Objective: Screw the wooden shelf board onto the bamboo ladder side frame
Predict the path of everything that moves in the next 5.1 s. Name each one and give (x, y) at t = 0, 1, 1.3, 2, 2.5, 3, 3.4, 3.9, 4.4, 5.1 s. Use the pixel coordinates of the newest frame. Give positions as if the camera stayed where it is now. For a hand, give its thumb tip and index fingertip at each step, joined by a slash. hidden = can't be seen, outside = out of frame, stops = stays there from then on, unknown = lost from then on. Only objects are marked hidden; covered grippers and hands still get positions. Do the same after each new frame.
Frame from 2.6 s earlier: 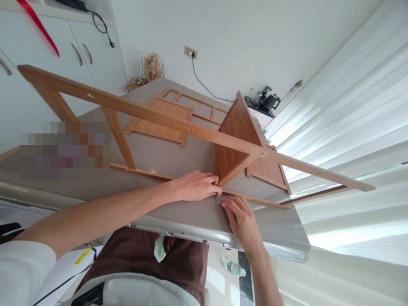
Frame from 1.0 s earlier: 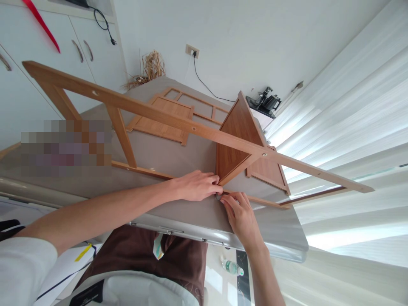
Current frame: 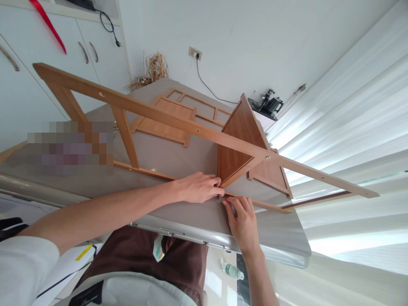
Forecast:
left hand: (216, 193)/(218, 195) (214, 192)/(216, 193) (213, 190)/(214, 185) (215, 191)/(220, 179) (215, 191)/(216, 181) (212, 188)/(225, 188) (213, 190)/(216, 191) stops

